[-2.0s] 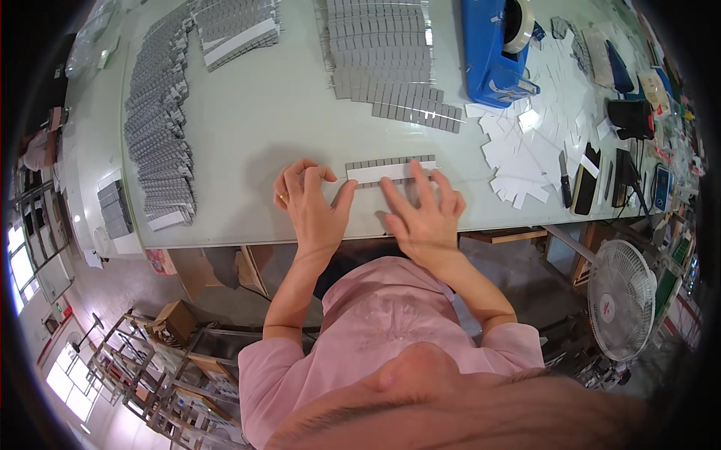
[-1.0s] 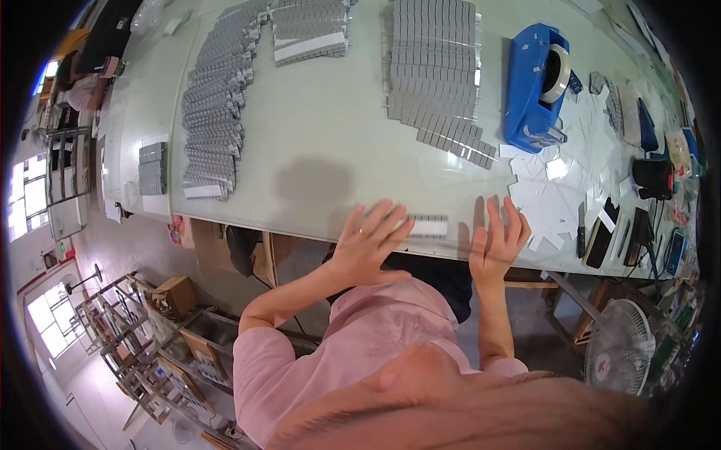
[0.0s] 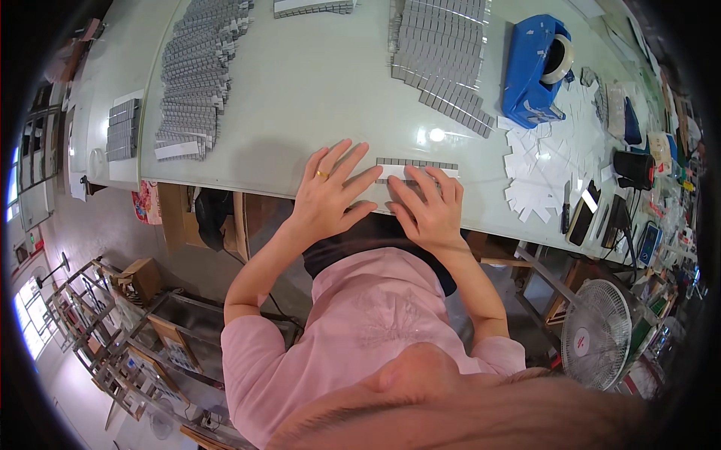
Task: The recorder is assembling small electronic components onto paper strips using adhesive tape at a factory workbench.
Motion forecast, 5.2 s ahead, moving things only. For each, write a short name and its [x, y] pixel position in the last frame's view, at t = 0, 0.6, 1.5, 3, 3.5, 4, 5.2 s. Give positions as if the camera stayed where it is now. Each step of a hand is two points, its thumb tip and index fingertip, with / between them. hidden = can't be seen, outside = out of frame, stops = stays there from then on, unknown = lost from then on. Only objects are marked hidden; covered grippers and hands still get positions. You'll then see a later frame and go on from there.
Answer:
gray component strip with white paper: [417, 170] [418, 171] [365, 132] [311, 5] stops
white paper strip: hidden hidden hidden hidden [481, 218] [377, 215] [389, 215]
left hand: [371, 203]/[378, 170] [370, 201]/[376, 173] [337, 135]/[349, 122] [379, 198]/[397, 185] [381, 189]/[388, 165] [385, 198]/[392, 177] [391, 199]/[399, 178]
right hand: [394, 203]/[395, 182] [393, 202]/[395, 181] [471, 175]/[482, 155] [464, 223]/[498, 200] [480, 227]/[485, 228] [404, 202]/[409, 198] [411, 206]/[416, 201]

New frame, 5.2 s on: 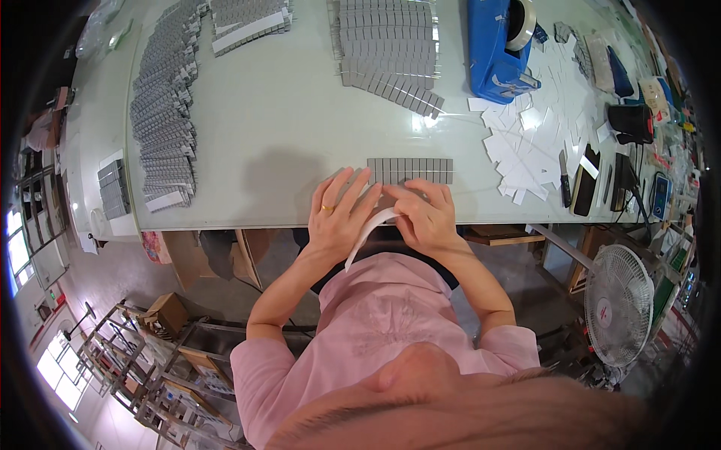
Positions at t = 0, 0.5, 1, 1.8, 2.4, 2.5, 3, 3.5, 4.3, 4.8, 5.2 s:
white paper strip: [366, 229] [408, 180] [409, 171] [412, 171] [415, 170] stops
piece of clear tape: hidden hidden hidden hidden hidden hidden hidden [504, 118] [446, 180] [438, 199] [429, 193]
left hand: [373, 207]/[376, 186] [360, 198]/[364, 177] [357, 198]/[364, 176] [356, 198]/[363, 177] [354, 199]/[362, 176] [354, 199]/[361, 176] [409, 181]/[429, 160] [493, 81]/[498, 83] [415, 168]/[409, 165] [405, 213]/[404, 211] [423, 207]/[423, 207]
right hand: [395, 211]/[397, 206] [450, 177]/[444, 171] [451, 167]/[447, 163] [449, 171]/[450, 161] [456, 171]/[458, 161] [464, 170]/[467, 161] [517, 71]/[521, 69] [509, 149]/[508, 149] [476, 190]/[477, 184] [462, 195]/[467, 193] [436, 200]/[441, 198]

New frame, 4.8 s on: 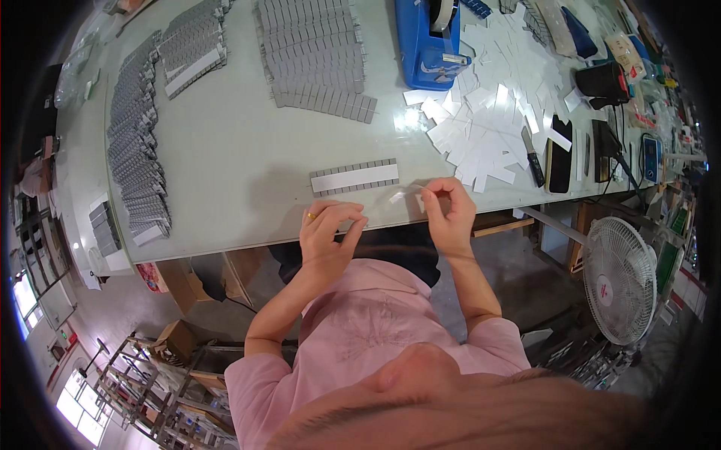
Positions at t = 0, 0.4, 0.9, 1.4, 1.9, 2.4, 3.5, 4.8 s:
piece of clear tape: [393, 200] [384, 195] [387, 196] [390, 194] [380, 198] [377, 196] [370, 199] [359, 201]
left hand: [361, 219]/[358, 217] [381, 210]/[378, 210] [382, 210]/[381, 209] [385, 209]/[384, 209] [378, 214]/[376, 214] [373, 212]/[372, 212] [359, 215]/[354, 215] [350, 217]/[345, 220]
right hand: [419, 192]/[424, 190] [392, 202]/[395, 199] [397, 200]/[399, 198] [401, 198]/[403, 195] [391, 203]/[394, 202] [385, 203]/[387, 201] [387, 202]/[387, 199] [375, 211]/[379, 208]

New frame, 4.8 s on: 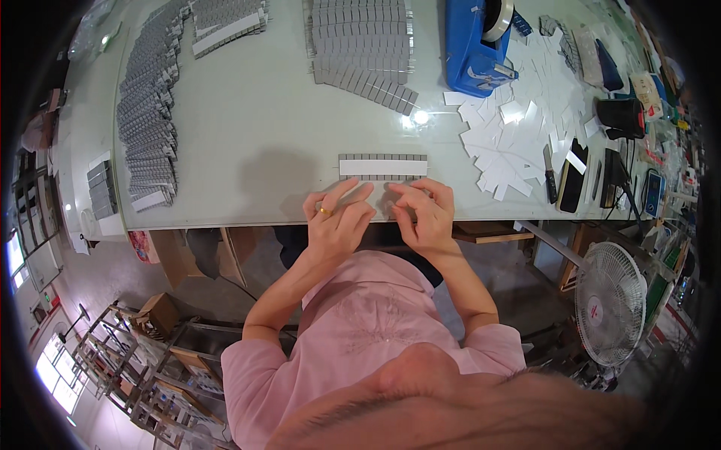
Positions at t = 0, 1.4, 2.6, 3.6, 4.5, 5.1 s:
gray component strip: [383, 166] [383, 166] [382, 166] [237, 54] [229, 36] [229, 36]
gray component strip: [380, 91] [380, 91] [380, 91] [380, 91] [375, 105] [383, 167]
white paper strip: [383, 166] [383, 166] [382, 166] [236, 53] [228, 34] [228, 34]
piece of clear tape: [381, 192] [382, 171] [381, 168] hidden hidden hidden
left hand: [369, 207]/[364, 210] [349, 177]/[342, 180] [341, 176]/[324, 165] [227, 74]/[233, 57] [319, 191]/[319, 160] [340, 185]/[338, 151]
right hand: [395, 204]/[401, 202] [416, 175]/[426, 177] [384, 206]/[385, 177] [448, 182]/[455, 159] [379, 152]/[382, 120] [445, 218]/[474, 187]

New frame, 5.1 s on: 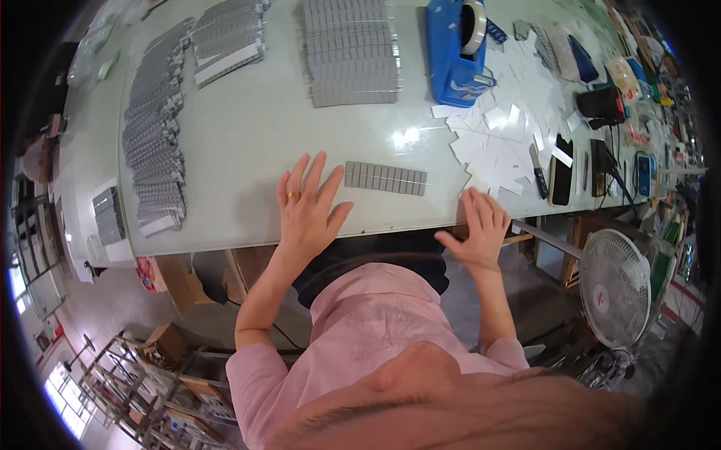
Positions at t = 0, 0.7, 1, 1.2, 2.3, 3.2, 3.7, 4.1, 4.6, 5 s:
white paper strip: hidden [332, 253] [332, 249] [332, 248] [338, 247] [341, 245] [351, 232] [367, 196] [372, 185] [371, 186]
left hand: [341, 202]/[337, 171] [341, 225]/[340, 204] [344, 222]/[343, 205] [344, 221]/[343, 205] [349, 219]/[347, 204] [352, 218]/[352, 203] [348, 223]/[352, 205] [333, 215]/[333, 197] stops
right hand: [443, 224]/[467, 191] [369, 230]/[372, 226] [364, 221]/[366, 219] [366, 219]/[368, 219] unknown

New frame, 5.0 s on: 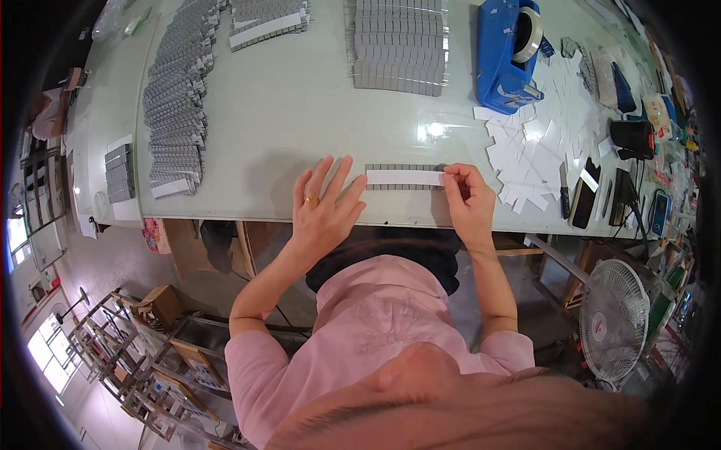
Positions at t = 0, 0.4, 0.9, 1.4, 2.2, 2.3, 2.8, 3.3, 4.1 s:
piece of clear tape: hidden hidden hidden hidden [515, 128] [515, 127] [470, 168] [395, 237] [417, 201]
left hand: [356, 200]/[363, 179] [358, 204]/[361, 180] [362, 206]/[361, 178] [376, 218]/[376, 186] [517, 94]/[517, 96] [520, 96]/[516, 97] [449, 151]/[444, 138] [387, 235]/[377, 228] [407, 215]/[407, 215]
right hand: [446, 176]/[446, 172] [444, 176]/[447, 170] [445, 177]/[449, 170] [528, 116]/[535, 110] [503, 164]/[506, 163] [506, 160]/[509, 159] [488, 191]/[488, 186] [400, 245]/[412, 227] [428, 205]/[432, 204]

